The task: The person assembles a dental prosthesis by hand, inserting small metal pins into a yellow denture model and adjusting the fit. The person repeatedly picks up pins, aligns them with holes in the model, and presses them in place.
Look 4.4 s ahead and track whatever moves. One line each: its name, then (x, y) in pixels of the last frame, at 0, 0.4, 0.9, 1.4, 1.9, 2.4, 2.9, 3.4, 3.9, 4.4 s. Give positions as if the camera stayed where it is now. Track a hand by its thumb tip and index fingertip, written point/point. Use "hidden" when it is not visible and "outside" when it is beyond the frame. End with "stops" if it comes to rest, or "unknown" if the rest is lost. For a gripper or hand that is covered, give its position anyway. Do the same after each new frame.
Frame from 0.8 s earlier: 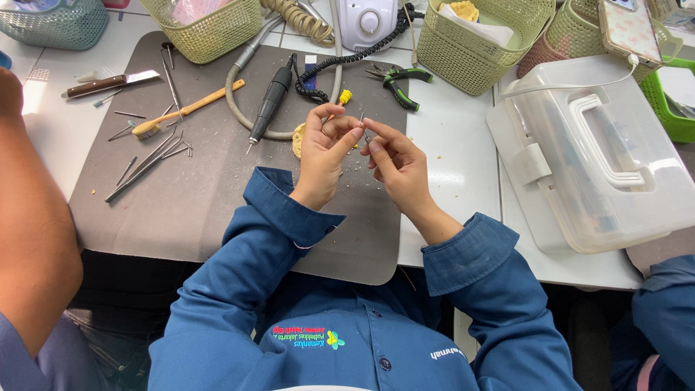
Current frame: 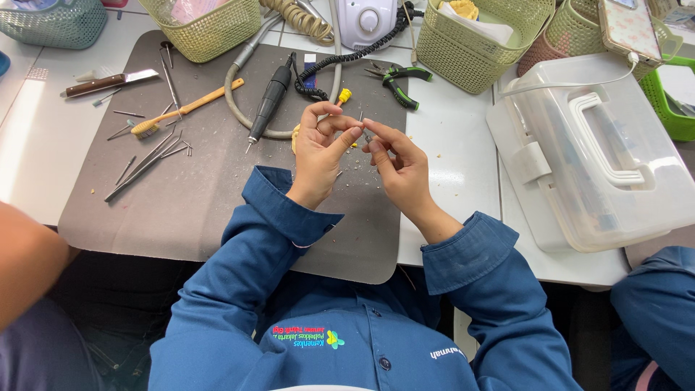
small metal pin piece: (366, 136) (366, 137) (366, 137) (366, 138) (366, 137) (366, 140) (366, 139) (367, 171) (377, 220) (382, 333)
left hand: (356, 131)/(337, 109) (357, 132)/(338, 112) (357, 135)/(338, 117) (356, 134)/(337, 119) (353, 133)/(335, 118) (354, 133)/(335, 118) (354, 133)/(336, 118) (347, 163)/(327, 151) (315, 247)/(332, 235) (298, 332)/(322, 317)
right hand: (371, 146)/(367, 124) (372, 148)/(366, 126) (371, 148)/(365, 126) (369, 147)/(364, 127) (374, 147)/(365, 128) (372, 149)/(365, 127) (370, 149)/(363, 127) (368, 179)/(360, 157) (377, 231)/(370, 207) (384, 343)/(377, 316)

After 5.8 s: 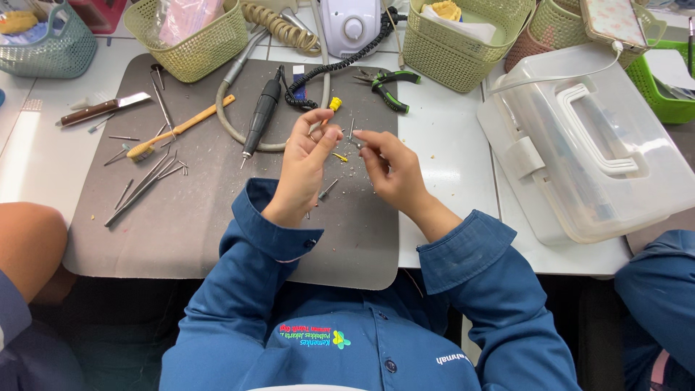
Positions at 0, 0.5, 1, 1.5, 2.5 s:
small metal pin piece: (357, 144) outside outside outside outside
left hand: (334, 133)/(331, 113) outside outside outside outside
right hand: (364, 152)/(358, 134) outside outside outside outside

